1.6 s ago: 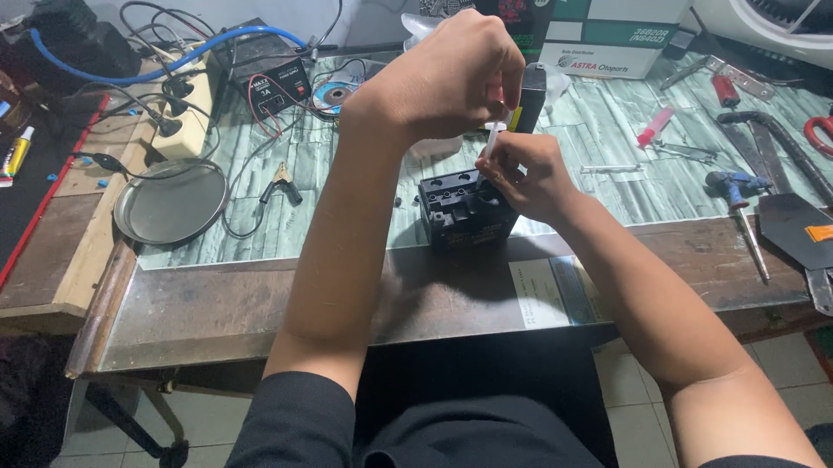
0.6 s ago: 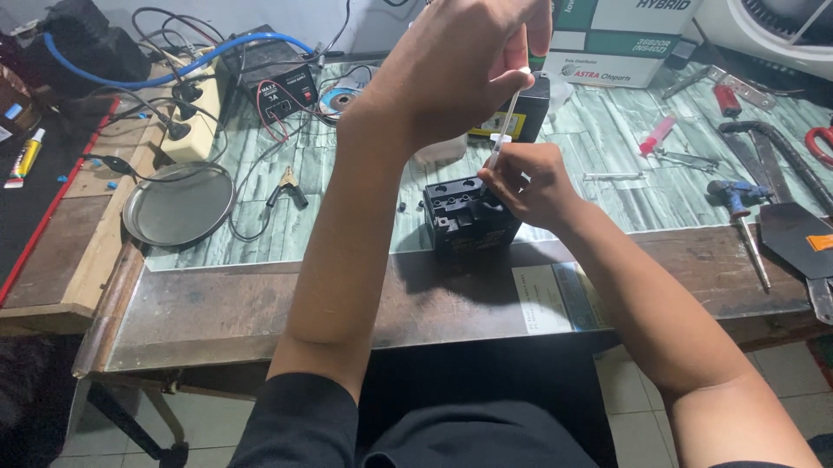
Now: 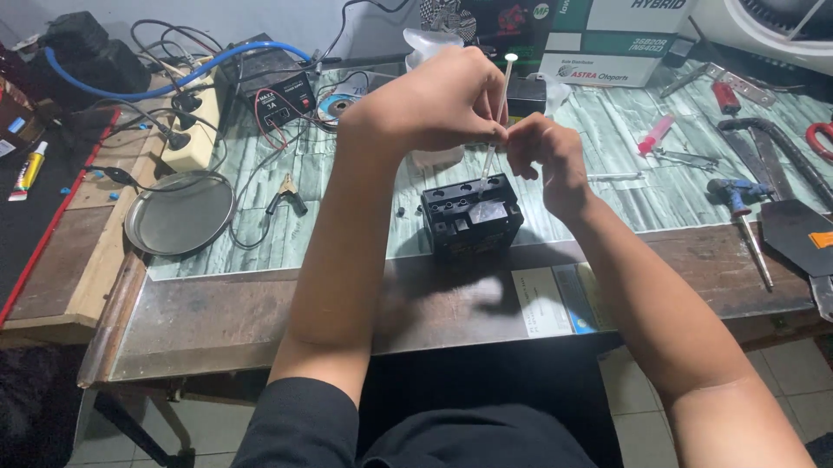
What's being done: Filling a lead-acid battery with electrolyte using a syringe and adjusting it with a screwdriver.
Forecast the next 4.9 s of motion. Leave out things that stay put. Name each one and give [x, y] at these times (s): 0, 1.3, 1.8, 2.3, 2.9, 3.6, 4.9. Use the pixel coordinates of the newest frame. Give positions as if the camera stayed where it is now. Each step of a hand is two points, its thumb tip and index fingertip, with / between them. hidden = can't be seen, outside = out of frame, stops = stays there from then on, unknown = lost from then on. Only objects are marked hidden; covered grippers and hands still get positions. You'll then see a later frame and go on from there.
thin clear syringe with white plunger: [496, 126] [396, 17] [414, 25] [413, 19] [514, 121] [481, 152] [471, 149]
left hand: [497, 138]/[491, 135] outside outside outside [576, 65]/[581, 96] [498, 132]/[505, 112] [460, 121]/[471, 131]
right hand: [548, 131]/[504, 148] [548, 124]/[494, 159] [539, 129]/[489, 166] [528, 128]/[493, 157] [519, 139]/[524, 131] [470, 175]/[475, 179] [466, 180]/[478, 186]

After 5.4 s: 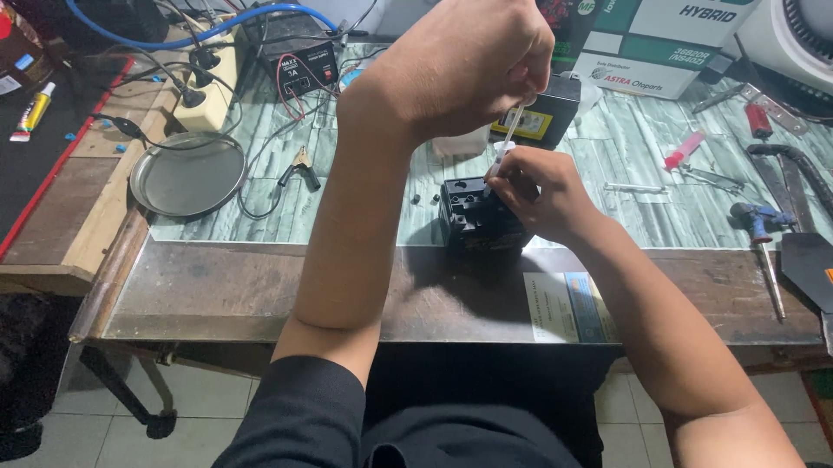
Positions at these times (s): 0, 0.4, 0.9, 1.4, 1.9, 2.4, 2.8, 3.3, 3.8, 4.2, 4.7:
left hand: [525, 80]/[529, 96] [525, 84]/[535, 87] [566, 102]/[518, 103] [542, 58]/[538, 114] [547, 62]/[553, 122] [557, 63]/[548, 108] [484, 146]/[507, 91] [475, 158]/[479, 147] [482, 144]/[492, 161] [517, 165]/[503, 157] [556, 35]/[512, 136]
right hand: [488, 181]/[502, 185] [488, 185]/[499, 187] [552, 138]/[525, 139] [564, 123]/[531, 144] [548, 127]/[515, 157] [540, 128]/[511, 166] [534, 132]/[505, 167] [526, 135]/[502, 169] [516, 142]/[499, 178] stops

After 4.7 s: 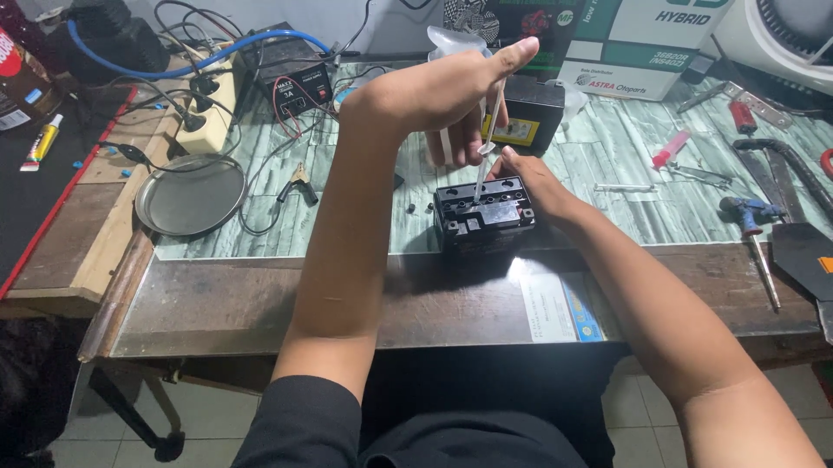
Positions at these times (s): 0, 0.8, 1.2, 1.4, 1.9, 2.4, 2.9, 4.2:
thin clear syringe with white plunger: [489, 143] [492, 146] [492, 146] [492, 143] [497, 144] [492, 134] [458, 15] [442, 16]
left hand: [529, 43]/[497, 139] [529, 70]/[499, 162] [529, 79]/[489, 158] [528, 68]/[496, 157] [552, 64]/[501, 152] [540, 52]/[499, 146] outside/[445, 4] outside/[446, 11]

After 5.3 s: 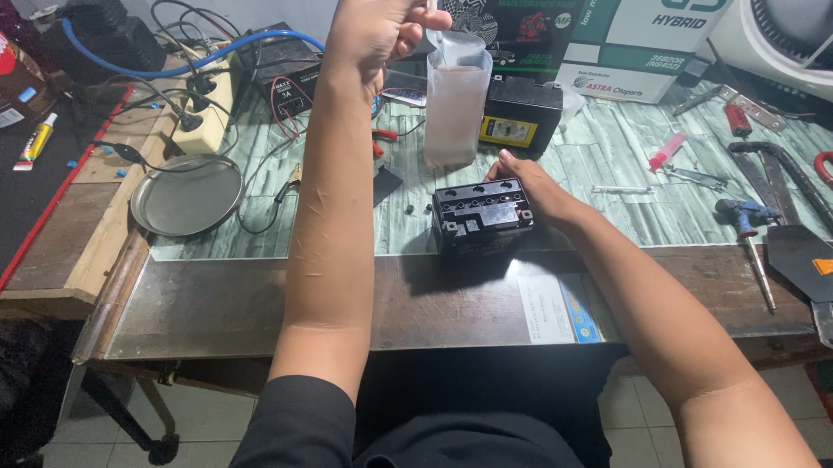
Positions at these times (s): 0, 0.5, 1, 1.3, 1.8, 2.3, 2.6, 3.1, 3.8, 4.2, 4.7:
thin clear syringe with white plunger: [435, 21] [433, 20] [476, 82] [475, 133] [504, 159] [500, 159] [498, 163] [503, 160] [499, 164] [497, 166] [503, 162]
left hand: outside/[426, 12] outside [512, 33]/[489, 60] [540, 87]/[499, 116] [564, 128]/[512, 142] [559, 124]/[509, 140] [542, 127]/[518, 137] [544, 135]/[523, 139] [545, 135]/[527, 137] [515, 149]/[506, 154] [523, 144]/[509, 146]
right hand: [502, 150]/[488, 188] [502, 150]/[487, 187] [518, 137]/[505, 153] [531, 146]/[520, 138] [488, 176]/[491, 178] [484, 180]/[486, 182] [481, 180]/[484, 182] [485, 179]/[480, 181] [483, 179]/[480, 183] [486, 174]/[482, 180] [490, 174]/[483, 184]

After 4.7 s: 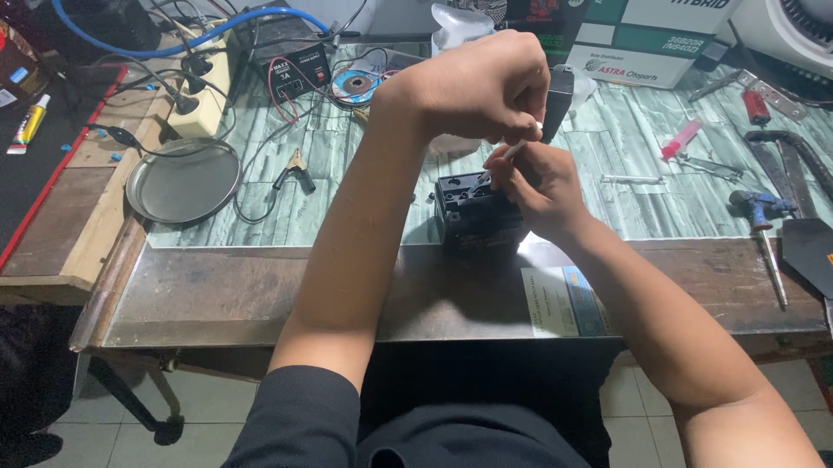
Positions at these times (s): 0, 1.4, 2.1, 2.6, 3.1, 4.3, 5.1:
thin clear syringe with white plunger: [512, 151] [523, 142] [531, 138] [524, 145] [512, 159] [519, 138] outside
left hand: [534, 131]/[519, 133] [599, 106]/[577, 84] [621, 52]/[549, 129] [610, 81]/[539, 126] [615, 92]/[550, 118] [598, 61]/[559, 105] outside
right hand: [497, 163]/[489, 174] [488, 165]/[486, 175] [489, 171]/[491, 172] [490, 173]/[500, 183] [488, 168]/[498, 176] [571, 138]/[546, 143] [562, 131]/[527, 145]

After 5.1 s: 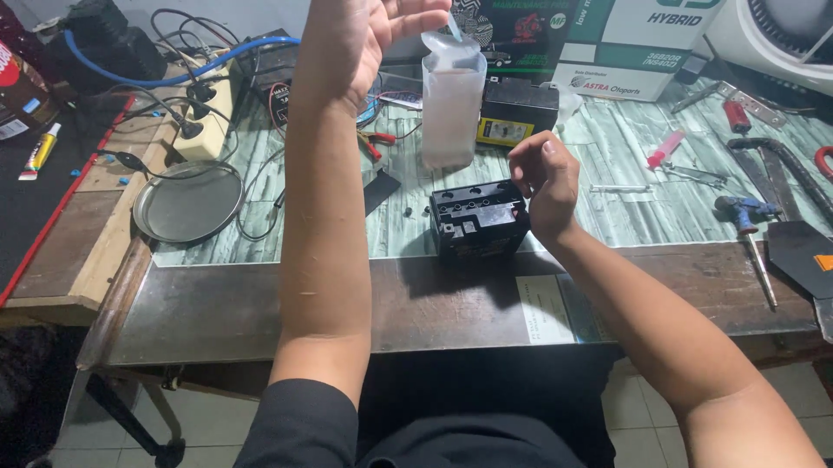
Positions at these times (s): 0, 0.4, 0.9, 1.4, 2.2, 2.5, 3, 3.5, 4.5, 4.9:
thin clear syringe with white plunger: [450, 22] [426, 18] [434, 23] [429, 23] [439, 32] [436, 41] [473, 155] [498, 166] [474, 178] [472, 173]
left hand: outside outside outside outside [442, 27]/outside outside [556, 130]/[530, 134] [562, 128]/[537, 146] [488, 154]/[488, 152] [468, 153]/[469, 160]
right hand: [545, 146]/[514, 159] [541, 146]/[509, 160] [540, 146]/[507, 161] [539, 145]/[506, 161] [538, 145]/[506, 162] [524, 147]/[509, 160] [484, 186]/[493, 165] [493, 174]/[488, 182] [462, 195]/[463, 195] [462, 187]/[465, 190]

